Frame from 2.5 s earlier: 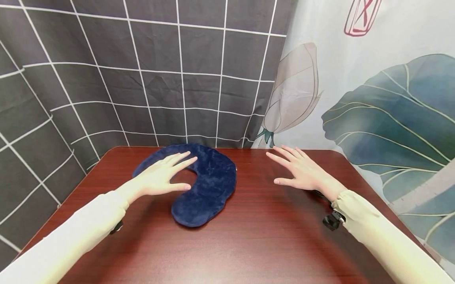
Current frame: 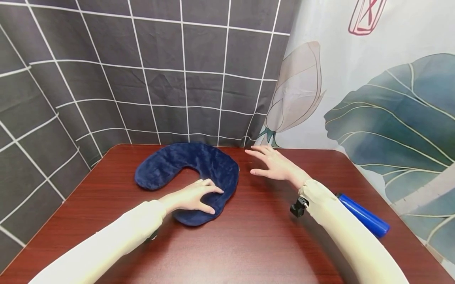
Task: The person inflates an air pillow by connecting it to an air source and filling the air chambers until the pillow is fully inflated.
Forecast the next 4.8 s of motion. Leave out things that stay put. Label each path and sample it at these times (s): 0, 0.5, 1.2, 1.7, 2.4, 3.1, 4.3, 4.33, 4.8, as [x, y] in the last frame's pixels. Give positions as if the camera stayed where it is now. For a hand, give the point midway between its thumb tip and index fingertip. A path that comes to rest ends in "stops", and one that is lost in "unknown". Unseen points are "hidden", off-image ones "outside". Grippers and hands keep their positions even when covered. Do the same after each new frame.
navy U-shaped inflatable neck pillow: [212, 167] [213, 170] [213, 173] [212, 175] [208, 168] [211, 173] [211, 177] stops
left hand: [221, 204] [220, 208] [212, 219] [210, 223] [235, 186] [233, 201] [226, 210] stops
right hand: [252, 162] [251, 168] [249, 174] [248, 179] [247, 182] [245, 187] [237, 201] stops

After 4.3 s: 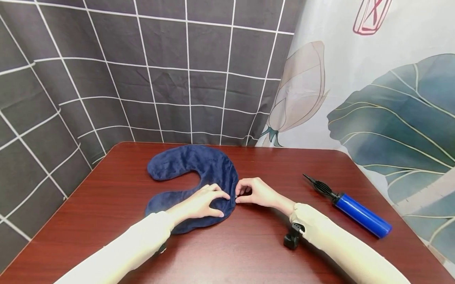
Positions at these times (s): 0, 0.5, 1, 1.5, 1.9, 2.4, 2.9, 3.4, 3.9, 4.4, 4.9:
navy U-shaped inflatable neck pillow: [214, 175] [214, 176] [216, 177] [217, 177] [217, 177] [219, 178] [219, 180] [218, 178] [219, 180] [220, 182] [223, 184]
left hand: [229, 208] [229, 208] [227, 211] [227, 213] [225, 214] [223, 215] [221, 216] [232, 203] [233, 209] [229, 216] [224, 222]
right hand: [239, 200] [241, 200] [243, 201] [246, 201] [248, 198] [248, 195] [248, 191] [245, 191] [247, 189] [249, 183] [251, 178]

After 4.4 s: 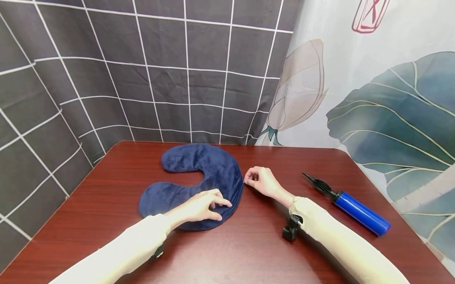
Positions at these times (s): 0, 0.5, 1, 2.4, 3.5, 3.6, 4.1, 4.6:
left hand: [229, 214] [224, 220] [221, 223] [215, 222] [217, 208] [222, 206] [227, 205] [223, 197]
right hand: [248, 182] [251, 177] [253, 172] [252, 168] [256, 176] [255, 178] [252, 180] [252, 181]

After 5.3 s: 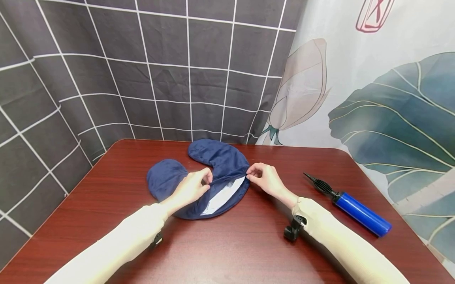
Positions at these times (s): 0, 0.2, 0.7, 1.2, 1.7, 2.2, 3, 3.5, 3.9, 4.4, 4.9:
right hand: [250, 176] [249, 175] [239, 183] [241, 189] [239, 188] [239, 187] [233, 186] [232, 186] [233, 185] stops

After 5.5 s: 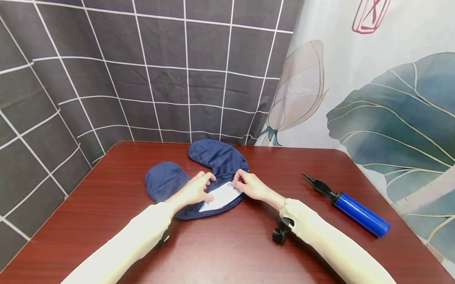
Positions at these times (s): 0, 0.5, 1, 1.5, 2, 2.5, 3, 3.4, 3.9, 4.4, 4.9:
navy U-shaped inflatable neck pillow: [221, 179] [225, 177] [228, 173] [229, 174] stops
blue hand pump with black nozzle: [350, 207] [350, 207] [350, 207] [350, 207] [350, 207] [350, 207] [350, 207] [350, 207] [350, 207] [351, 207] [337, 197]
left hand: [217, 190] [224, 189] [232, 186] [230, 188] [229, 188] [228, 189] stops
right hand: [237, 184] [238, 185] [239, 184] [239, 186] [245, 187] [268, 179] [290, 174] [312, 176] [330, 193] [337, 201] [323, 194]

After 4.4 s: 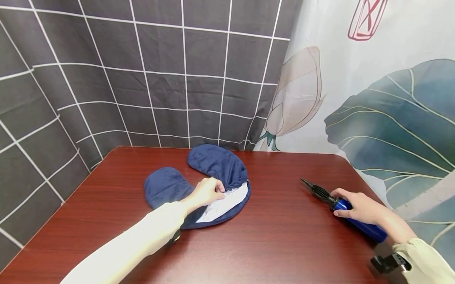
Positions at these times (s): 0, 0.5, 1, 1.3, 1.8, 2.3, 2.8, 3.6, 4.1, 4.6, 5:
blue hand pump with black nozzle: [348, 213] [334, 203] [314, 193] [301, 191] [284, 195] [276, 200] [275, 201] [274, 204] [271, 204] [268, 204] [265, 201]
right hand: [336, 207] [321, 199] [303, 192] [290, 192] [276, 198] [268, 203] [268, 206] [266, 207] [265, 207] [262, 207] [259, 203]

